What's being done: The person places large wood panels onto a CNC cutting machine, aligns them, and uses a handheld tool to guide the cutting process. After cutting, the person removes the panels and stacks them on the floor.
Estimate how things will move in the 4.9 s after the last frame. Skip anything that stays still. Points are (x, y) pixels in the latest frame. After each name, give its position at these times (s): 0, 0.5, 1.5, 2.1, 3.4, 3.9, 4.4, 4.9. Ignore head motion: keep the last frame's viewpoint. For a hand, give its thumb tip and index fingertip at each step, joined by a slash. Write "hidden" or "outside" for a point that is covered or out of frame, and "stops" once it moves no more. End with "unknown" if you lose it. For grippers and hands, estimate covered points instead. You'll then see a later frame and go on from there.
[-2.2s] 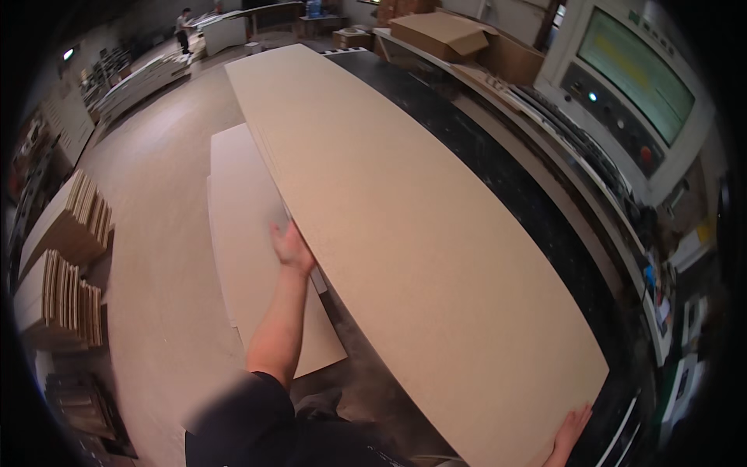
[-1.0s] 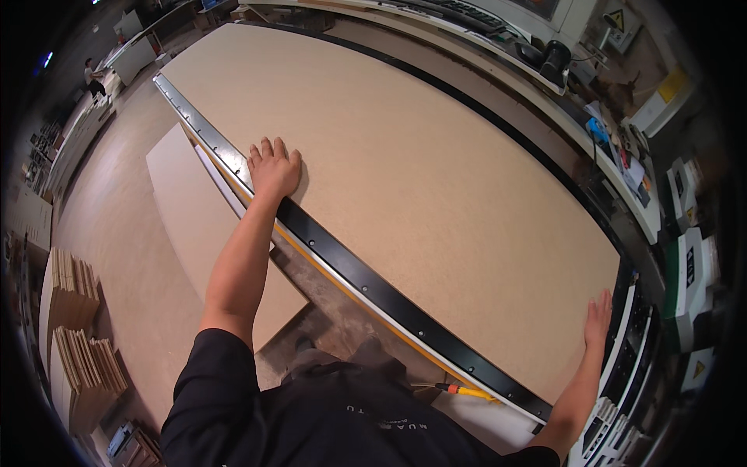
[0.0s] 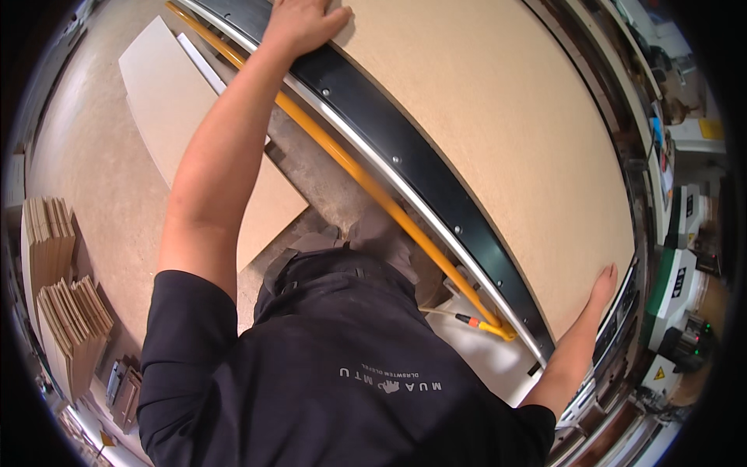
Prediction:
large tan MDF panel: (490, 117) outside (506, 102) (554, 128) outside outside (500, 46) (561, 110)
left hand: (340, 12)/outside (352, 17)/outside (326, 15)/outside (399, 28)/(406, 3) (440, 99)/(463, 51) (440, 98)/(463, 47) (428, 85)/(447, 40) (432, 73)/(453, 29)
right hand: (608, 267)/(614, 263) (605, 266)/(609, 264) (596, 265)/(606, 263) (614, 257)/(620, 254) (550, 28)/(549, 31) (541, 19)/(541, 19) (587, 169)/(600, 155) (588, 274)/(595, 268)

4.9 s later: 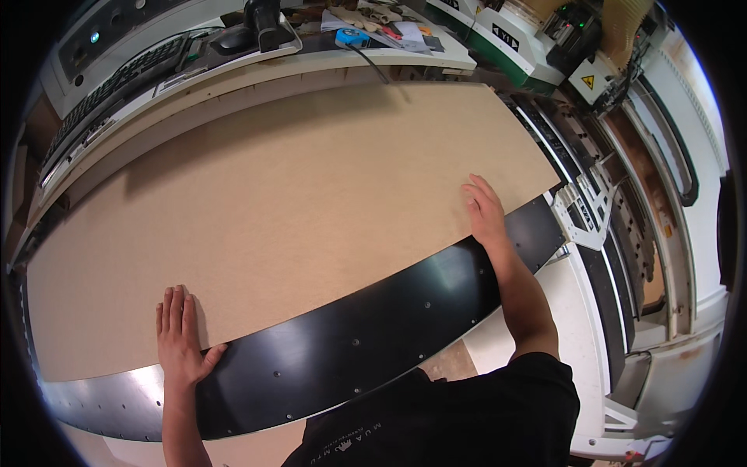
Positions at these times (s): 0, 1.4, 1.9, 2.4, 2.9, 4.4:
large tan MDF panel: (286, 204) (277, 192) (280, 187) (328, 190) (462, 269) (544, 211)
yellow air blow gun: (475, 316) (475, 316) (475, 316) (477, 313) (519, 306) (592, 294)
right hand: (469, 200)/(467, 187) (467, 196)/(465, 185) (495, 188)/(497, 182) (485, 282)/(489, 276) (517, 288)/(517, 283) (574, 269)/(571, 272)

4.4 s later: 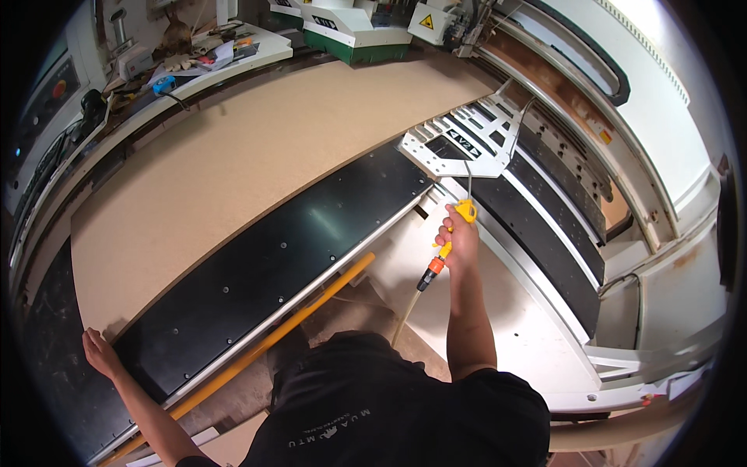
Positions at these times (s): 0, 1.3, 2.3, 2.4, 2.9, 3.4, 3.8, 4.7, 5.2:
large tan MDF panel: (263, 152) (204, 162) stops
yellow air blow gun: (455, 228) (427, 198) hidden hidden hidden hidden (438, 143) (448, 106) (460, 110)
left hand: (88, 329)/(93, 333) (103, 335)/(101, 334) unknown
right hand: (450, 209)/(450, 213) (429, 184)/(428, 181) (359, 149)/(360, 157) (358, 149)/(360, 157) (373, 151)/(371, 156) (382, 143)/(377, 147) (428, 132)/(428, 134) (438, 103)/(438, 107) (447, 108)/(446, 111)

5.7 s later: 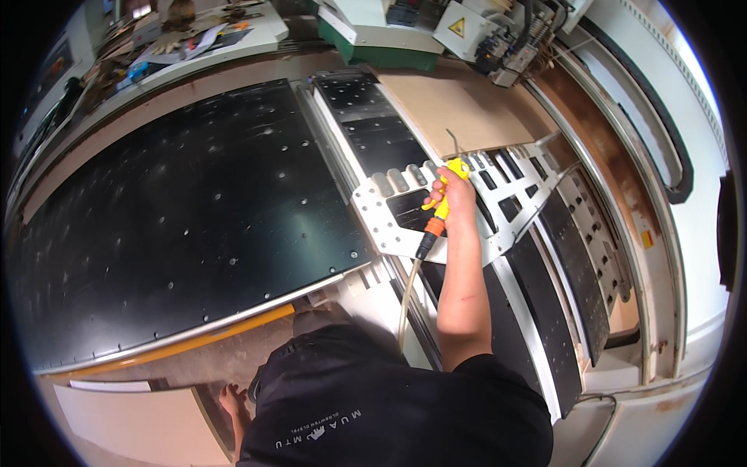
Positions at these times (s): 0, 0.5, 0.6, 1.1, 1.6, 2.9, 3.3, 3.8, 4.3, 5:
yellow air blow gun: (448, 190) hidden hidden hidden (470, 164) (435, 143) (443, 127) (455, 127) (464, 129) (447, 132)
left hand: (228, 383)/(229, 379) (250, 395)/(254, 395) (256, 400)/(261, 400) (258, 400)/(262, 399) (236, 399)/(238, 396) (238, 387)/(240, 387) (227, 389)/(229, 387) (236, 387)/(238, 387) (241, 396)/(240, 395) (236, 391)/(238, 391)
right hand: (443, 170)/(442, 173) (450, 168)/(443, 169) (447, 166)/(440, 166) (459, 159)/(452, 153) (463, 163)/(467, 158) (431, 142)/(436, 138) (445, 133)/(448, 130) (457, 137)/(460, 134) (458, 135)/(462, 133) (451, 139)/(453, 136)

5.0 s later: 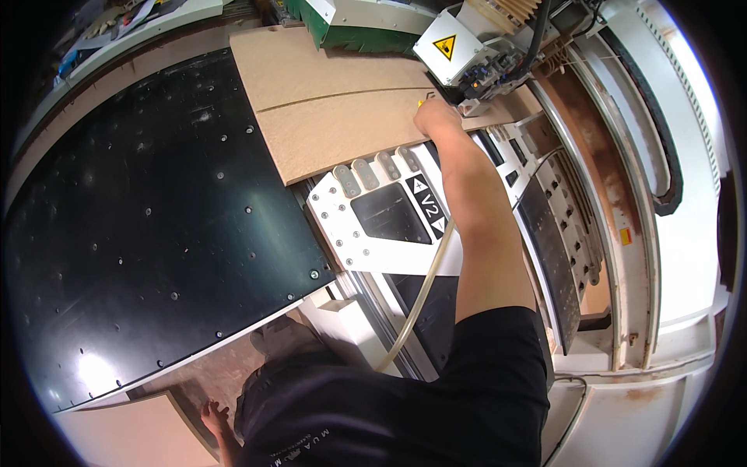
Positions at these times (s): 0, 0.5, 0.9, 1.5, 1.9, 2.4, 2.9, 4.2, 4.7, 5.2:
yellow air blow gun: (423, 109) (414, 104) (410, 101) (410, 100) (415, 103) (414, 104) (418, 102) stops
left hand: (210, 400)/(212, 398) (210, 399)/(212, 396) (212, 402)/(215, 401) (212, 408)/(211, 404) (168, 461)/(152, 462) outside outside outside/(336, 466) outside unknown
right hand: (427, 117)/(429, 113) (417, 114)/(420, 111) (414, 112)/(416, 108) (412, 110)/(416, 106) (416, 112)/(420, 110) (413, 116)/(416, 110) (418, 112)/(420, 109) stops

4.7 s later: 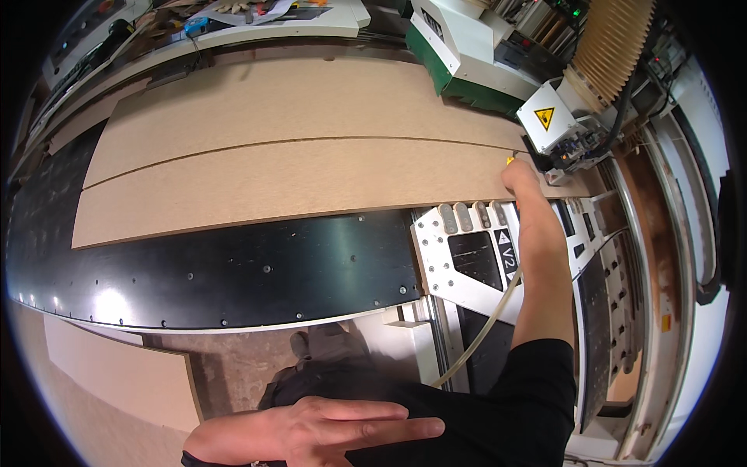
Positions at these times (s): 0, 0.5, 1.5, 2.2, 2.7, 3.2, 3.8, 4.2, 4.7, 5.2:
yellow air blow gun: (511, 163) (514, 163) (520, 165) (516, 161) (516, 160) (516, 161) (516, 164) (515, 164) (525, 172) hidden
left hand: outside (219, 427)/(130, 399) (232, 391)/(234, 391) (234, 394)/(238, 395) (234, 394)/(238, 396) (234, 393)/(237, 395) (231, 391)/(234, 394) (232, 391)/(234, 393) (241, 398)/(245, 400) (260, 412)/(264, 413)
right hand: (510, 172)/(512, 169) (512, 171)/(514, 169) (518, 174)/(522, 172) (515, 170)/(518, 167) (515, 168)/(517, 166) (515, 171)/(518, 168) (514, 173)/(517, 171) (514, 173)/(516, 171) (519, 177)/(520, 173) (472, 132)/(472, 125)

